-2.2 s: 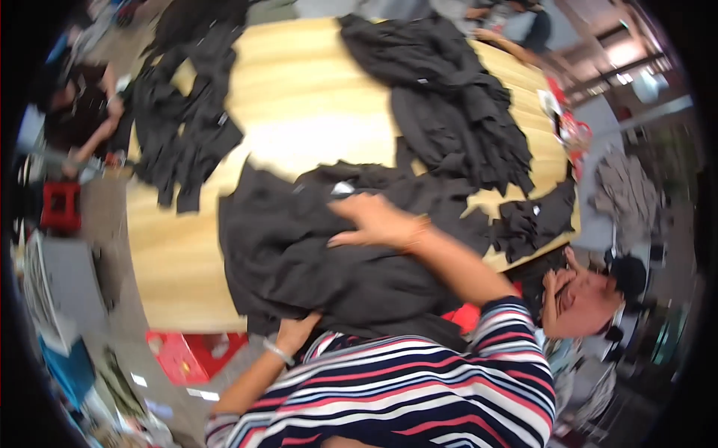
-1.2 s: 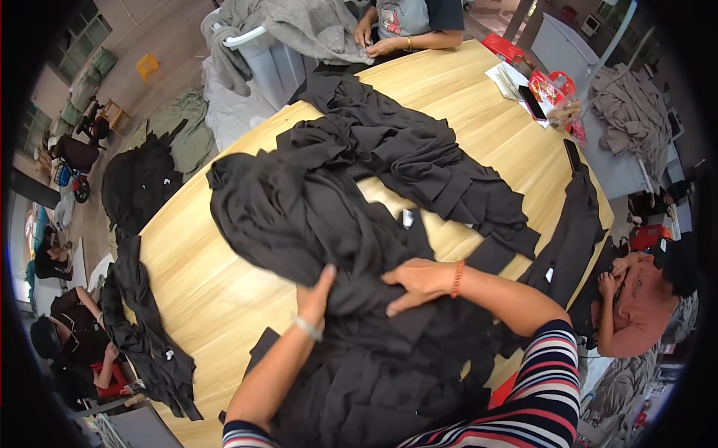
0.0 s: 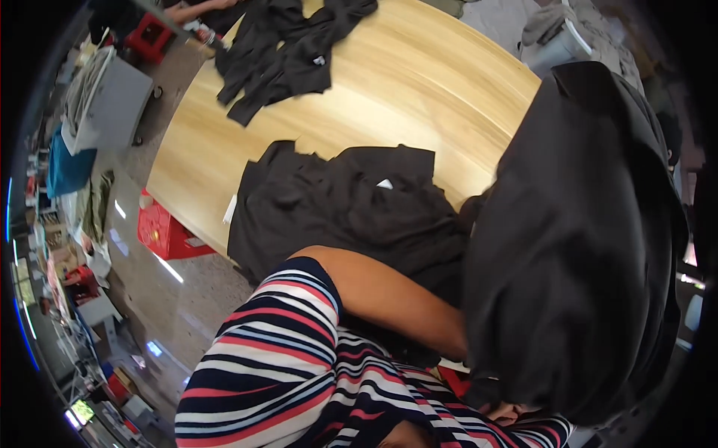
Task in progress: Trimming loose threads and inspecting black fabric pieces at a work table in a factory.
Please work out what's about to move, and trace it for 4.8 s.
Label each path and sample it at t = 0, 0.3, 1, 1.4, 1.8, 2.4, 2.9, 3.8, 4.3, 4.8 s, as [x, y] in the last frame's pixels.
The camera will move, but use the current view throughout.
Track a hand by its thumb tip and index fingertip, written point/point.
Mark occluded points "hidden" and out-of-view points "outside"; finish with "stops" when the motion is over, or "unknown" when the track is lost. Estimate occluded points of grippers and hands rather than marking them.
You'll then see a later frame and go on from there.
large bundle of black garments: [572, 246] [318, 303] [330, 275] [382, 281] [374, 259] [392, 266] [398, 235] [327, 202] stops
left hand: [540, 298]/[548, 255] [250, 211]/[255, 170] [290, 319]/[312, 293] [277, 215]/[296, 232] [259, 224]/[260, 207] [304, 273]/[327, 228] [328, 257]/[356, 210] [191, 231]/[184, 232] [168, 226]/[154, 242] [165, 228]/[155, 231]
right hand: [520, 281]/[513, 240] [403, 265]/[427, 199] [374, 361]/[395, 327] [398, 336]/[416, 322] [437, 282]/[443, 261] [367, 325]/[389, 318] [470, 297]/[476, 289] [433, 195]/[432, 169] [487, 182]/[495, 186] [490, 202]/[499, 186]

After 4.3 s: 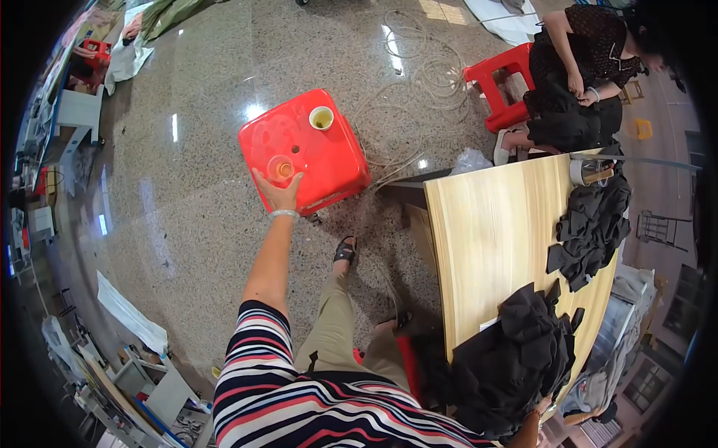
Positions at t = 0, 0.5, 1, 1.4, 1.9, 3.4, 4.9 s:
clear plastic cup: [280, 169] [281, 168] [473, 342] outside hidden hidden hidden
left hand: [300, 174]/[255, 168] [290, 170]/[269, 154] [407, 272]/[421, 225] [527, 447]/[575, 430] unknown
right hand: [551, 384]/[547, 383] [544, 391]/[550, 386] [531, 373]/[544, 366] [538, 362]/[548, 356] [541, 359]/[548, 352] [540, 348]/[548, 342] [543, 359]/[550, 352]

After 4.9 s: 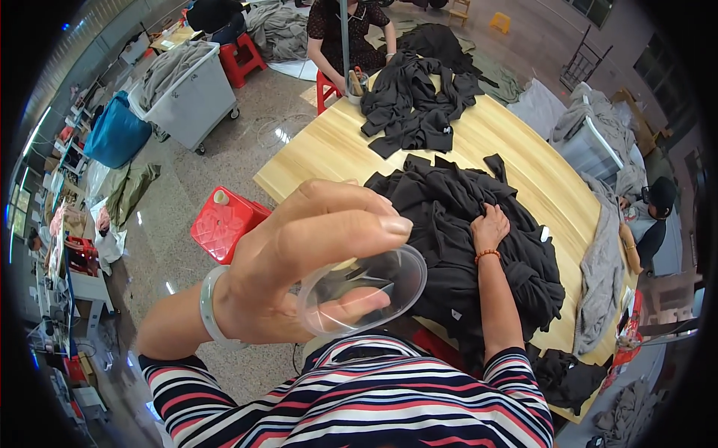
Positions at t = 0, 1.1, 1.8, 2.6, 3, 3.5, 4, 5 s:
clear plastic cup: [361, 289] hidden hidden [282, 111] [261, 159] [238, 232] [301, 107] [347, 82]
right hand: [484, 215]/[486, 205] [477, 213]/[480, 203] [476, 215]/[479, 205] [495, 241]/[500, 225] [492, 244]/[498, 228] [495, 243]/[499, 225] [492, 246]/[497, 229] [491, 250]/[496, 231]

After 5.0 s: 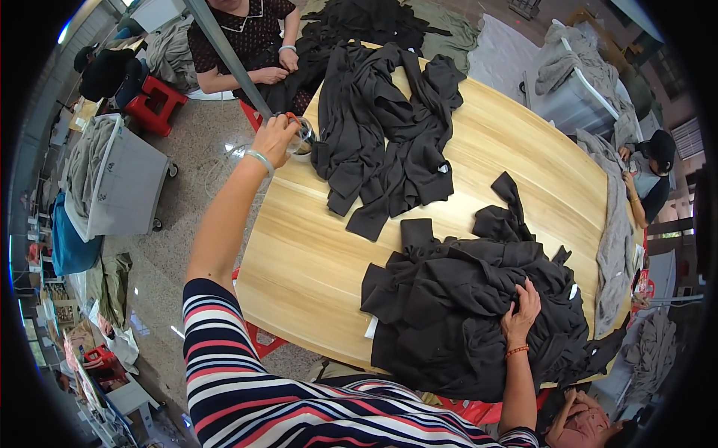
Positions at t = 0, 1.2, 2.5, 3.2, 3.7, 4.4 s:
red air blow gun with hose: hidden hidden [481, 408] [473, 394] [468, 409] [487, 446]
left hand: [287, 151]/[297, 127] [302, 194]/[288, 175] [486, 413]/[473, 417] outside outside unknown
right hand: [514, 305]/[519, 286] [516, 307]/[521, 288] [476, 406]/[483, 408] [465, 390]/[460, 393] [458, 411]/[452, 413] [488, 446]/[484, 447]

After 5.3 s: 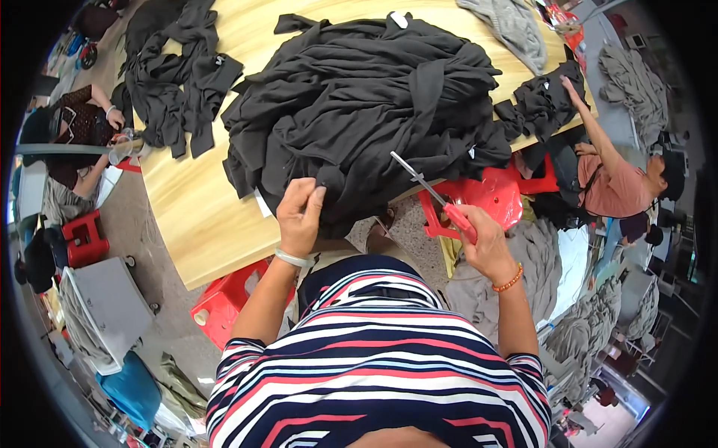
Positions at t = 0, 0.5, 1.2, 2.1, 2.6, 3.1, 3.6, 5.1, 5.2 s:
large bundle of black garments: [365, 112] [365, 112] [365, 112] [365, 112] [365, 112] [365, 112] [365, 110] [335, 76] [335, 76]
red air blow gun with hose: [455, 217] [427, 260] [433, 219] hidden hidden [589, 102] [521, 75] [445, 64] [450, 50]
black garment: [320, 179] [312, 168] [321, 160] [392, 117] [554, 96] [557, 100] [531, 82] stops
black garment: hidden hidden hidden hidden hidden hidden [337, 151] [388, 117] [391, 113]
left hand: [320, 191]/[319, 187] [319, 174]/[327, 168] [299, 145]/[298, 145] [493, 189]/[512, 158] [504, 151]/[514, 119] [275, 135]/[262, 117] [248, 102]/[243, 93] [384, 154]/[370, 116] [382, 155]/[365, 115]
right hand: [463, 227]/[457, 208] [437, 277]/[434, 261] [445, 238]/[432, 208] [420, 186]/[401, 155] [582, 105]/[579, 108] [591, 92]/[590, 94] [518, 87]/[514, 81] [449, 87]/[445, 71] [453, 71]/[451, 55]

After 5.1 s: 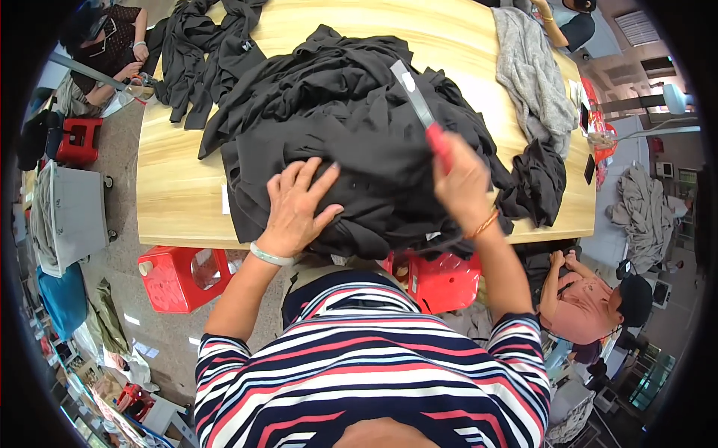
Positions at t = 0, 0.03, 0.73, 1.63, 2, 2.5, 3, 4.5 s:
large bundle of black garments: [348, 112] [348, 112] [348, 112] [348, 112] [348, 112] [348, 112] [348, 112] [335, 120]
red air blow gun with hose: [438, 143] [451, 129] [437, 240] [454, 228] [430, 216] [529, 216] [565, 216] [383, 65]
black garment: [359, 174] [364, 171] [348, 173] [357, 170] [337, 166] [431, 150] [550, 185] [537, 167]
left hand: [337, 209]/[337, 169] [334, 209]/[332, 167] [350, 219]/[352, 180] [355, 146]/[351, 152] [344, 158]/[342, 161] [418, 273]/[427, 276] [535, 239]/[556, 211] [267, 99]/[266, 88]
right hand: [430, 168]/[433, 150] [444, 152]/[449, 135] [441, 257]/[445, 238] [454, 243]/[456, 222] [432, 239]/[437, 218] [442, 197]/[441, 172] [556, 213]/[555, 214] [388, 83]/[389, 69]

